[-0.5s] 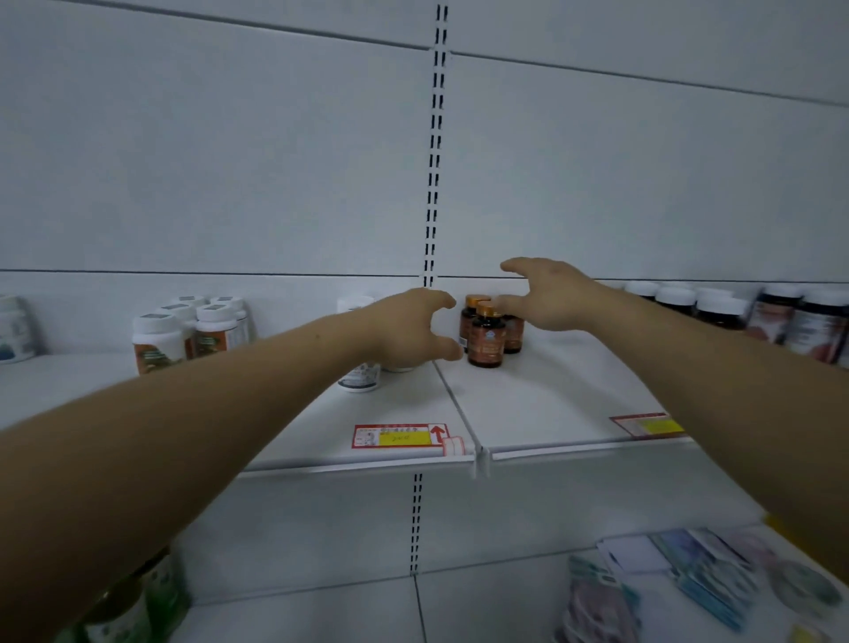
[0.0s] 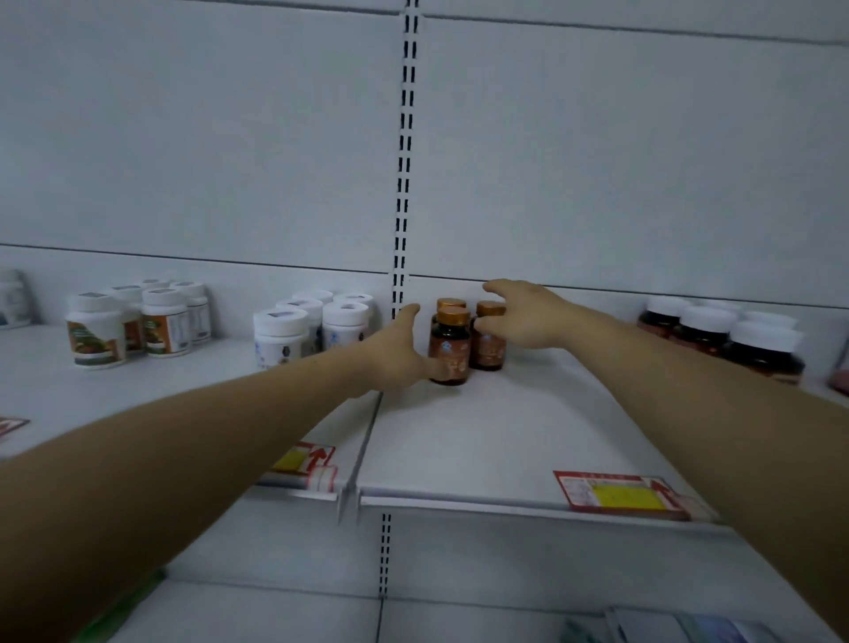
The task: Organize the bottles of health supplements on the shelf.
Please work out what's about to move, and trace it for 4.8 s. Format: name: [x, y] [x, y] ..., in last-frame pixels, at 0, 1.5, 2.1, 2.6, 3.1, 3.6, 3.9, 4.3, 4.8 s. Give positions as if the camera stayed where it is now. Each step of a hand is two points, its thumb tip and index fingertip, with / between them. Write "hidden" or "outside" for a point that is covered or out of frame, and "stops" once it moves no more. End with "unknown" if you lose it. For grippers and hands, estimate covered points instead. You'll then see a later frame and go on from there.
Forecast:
red Fe bottle with white cap: [763, 357] [763, 357] [763, 357] [763, 357] [779, 392] [751, 387] [749, 388] [750, 388] [757, 389]
red Fe bottle with white cap: hidden hidden hidden [836, 391] [823, 378] [800, 373] [799, 373] [787, 372] [778, 368]
left hand: [458, 370]/[416, 302] [470, 364]/[455, 319] [469, 350]/[447, 293] [701, 397]/[651, 321] [811, 417]/[756, 330] [757, 406]/[723, 333] [762, 416]/[715, 339] [761, 414]/[721, 334] [788, 399]/[740, 333]
right hand: [477, 319]/[485, 283] [496, 327]/[496, 282] [555, 317]/[562, 271] [722, 304]/[721, 264] [797, 351]/[775, 315] [773, 355]/[764, 314] [775, 351]/[767, 313] [774, 357]/[762, 317] [768, 351]/[755, 303]

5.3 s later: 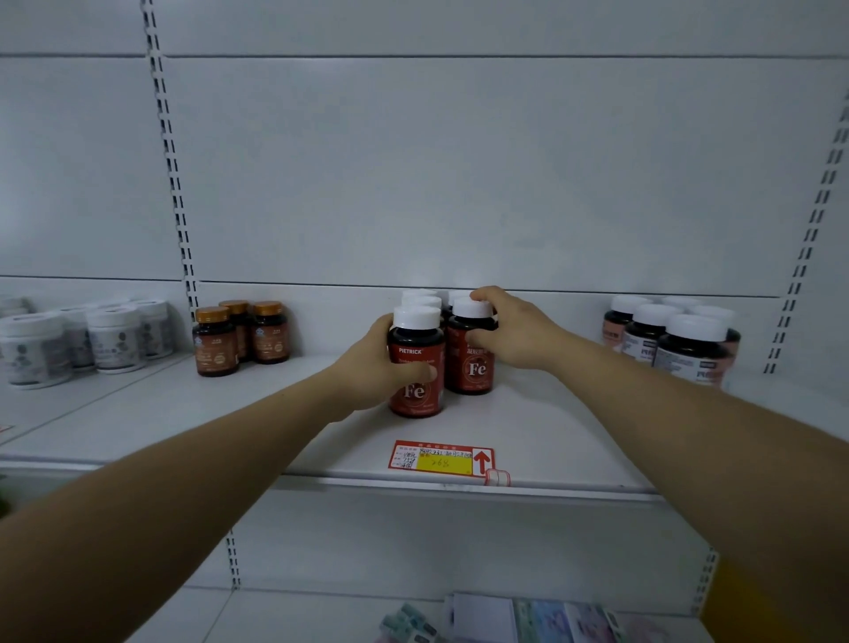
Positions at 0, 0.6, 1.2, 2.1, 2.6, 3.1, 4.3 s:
dark bottle with white and pink label: [691, 358] [691, 358] [691, 358] [680, 374] [659, 371] [655, 372] [662, 373]
dark bottle with white and pink label: [728, 342] [728, 342] [725, 349] [720, 358] [709, 357] stops
left hand: [433, 371]/[418, 319] [432, 384]/[414, 322] [445, 332]/[434, 271] [732, 385]/[680, 313] [707, 404]/[668, 331] [699, 401]/[665, 323] [727, 376]/[700, 331]
right hand: [467, 331]/[471, 292] [465, 334]/[473, 290] [532, 307]/[549, 263] [719, 341]/[718, 290] [713, 350]/[701, 305] [718, 349]/[703, 304] [715, 349]/[710, 306]

